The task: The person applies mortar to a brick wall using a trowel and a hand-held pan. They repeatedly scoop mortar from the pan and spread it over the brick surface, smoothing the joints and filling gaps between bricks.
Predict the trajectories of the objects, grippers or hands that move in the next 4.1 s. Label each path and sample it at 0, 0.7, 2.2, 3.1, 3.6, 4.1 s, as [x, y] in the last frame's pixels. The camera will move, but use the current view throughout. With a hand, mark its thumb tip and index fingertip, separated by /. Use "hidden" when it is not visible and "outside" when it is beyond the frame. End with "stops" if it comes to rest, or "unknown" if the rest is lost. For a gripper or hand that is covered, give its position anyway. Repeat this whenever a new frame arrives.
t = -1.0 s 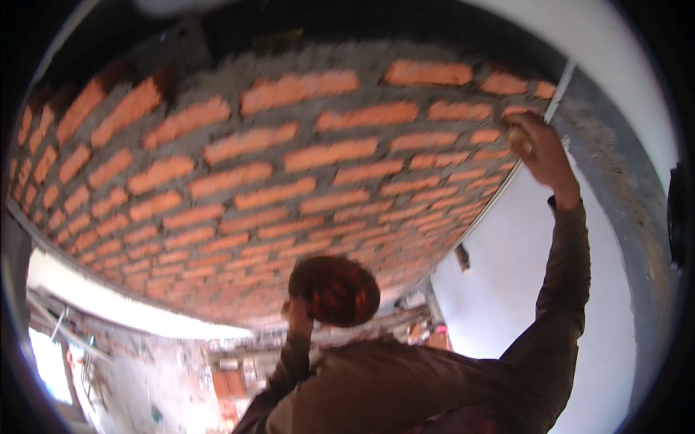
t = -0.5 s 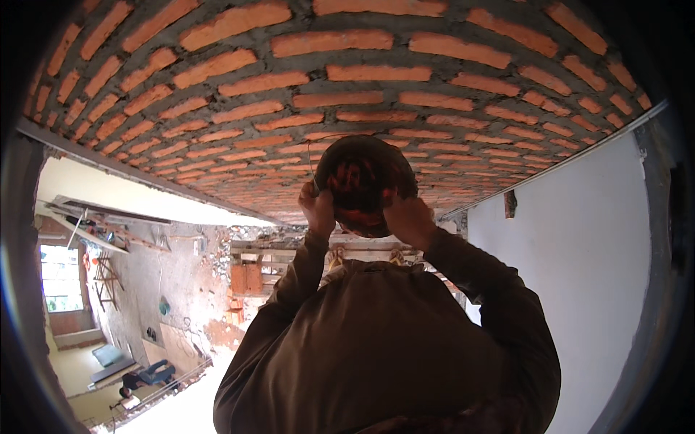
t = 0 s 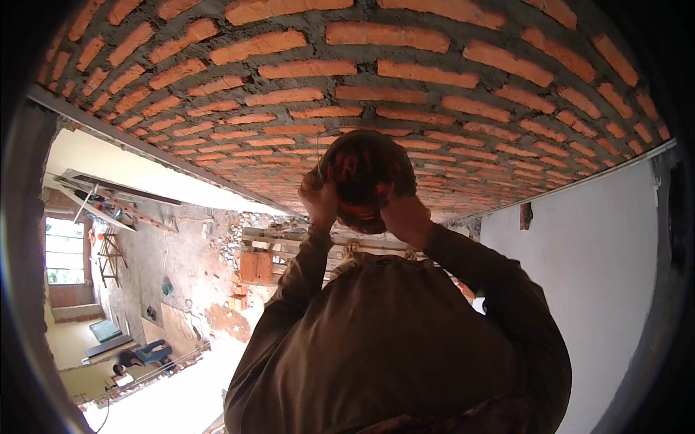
round mortar pan: [366, 180] [358, 179] [390, 213] [387, 213] [388, 216] [362, 218]
wooden-handled trowel: hidden hidden hidden [620, 102] [600, 96] [564, 65]
left hand: [328, 176]/[328, 172] [336, 191]/[329, 167] [355, 222]/[351, 218] [358, 227]/[352, 224] [358, 232]/[353, 233] [347, 249]/[345, 239]
right hand: [383, 193]/[386, 186] [359, 219]/[357, 220] unknown

